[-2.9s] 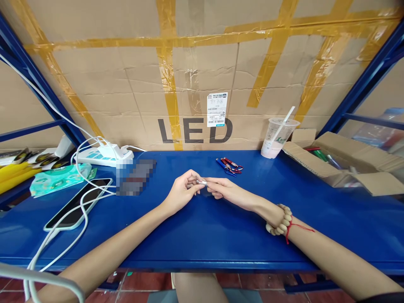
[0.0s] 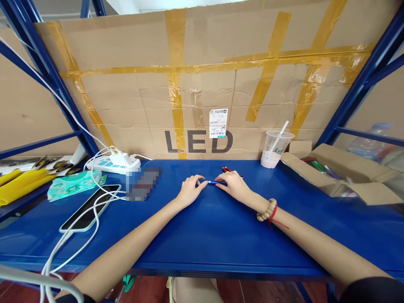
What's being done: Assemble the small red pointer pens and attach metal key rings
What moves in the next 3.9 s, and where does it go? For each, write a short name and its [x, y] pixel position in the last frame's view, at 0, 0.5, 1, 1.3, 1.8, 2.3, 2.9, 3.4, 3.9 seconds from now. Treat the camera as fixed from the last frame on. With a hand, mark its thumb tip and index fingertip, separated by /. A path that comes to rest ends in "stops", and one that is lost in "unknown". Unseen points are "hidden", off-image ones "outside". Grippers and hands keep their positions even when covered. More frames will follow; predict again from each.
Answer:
left hand: [206, 182]/[206, 180] [210, 186]/[210, 187] [197, 170]/[208, 169] [197, 171]/[210, 169] [198, 171]/[210, 171] [199, 173]/[209, 171] stops
right hand: [217, 184]/[215, 182] [211, 185]/[212, 195] [214, 183]/[211, 186] [211, 186]/[210, 191] [210, 188]/[207, 192] [210, 189]/[209, 194] [213, 184]/[215, 194] unknown

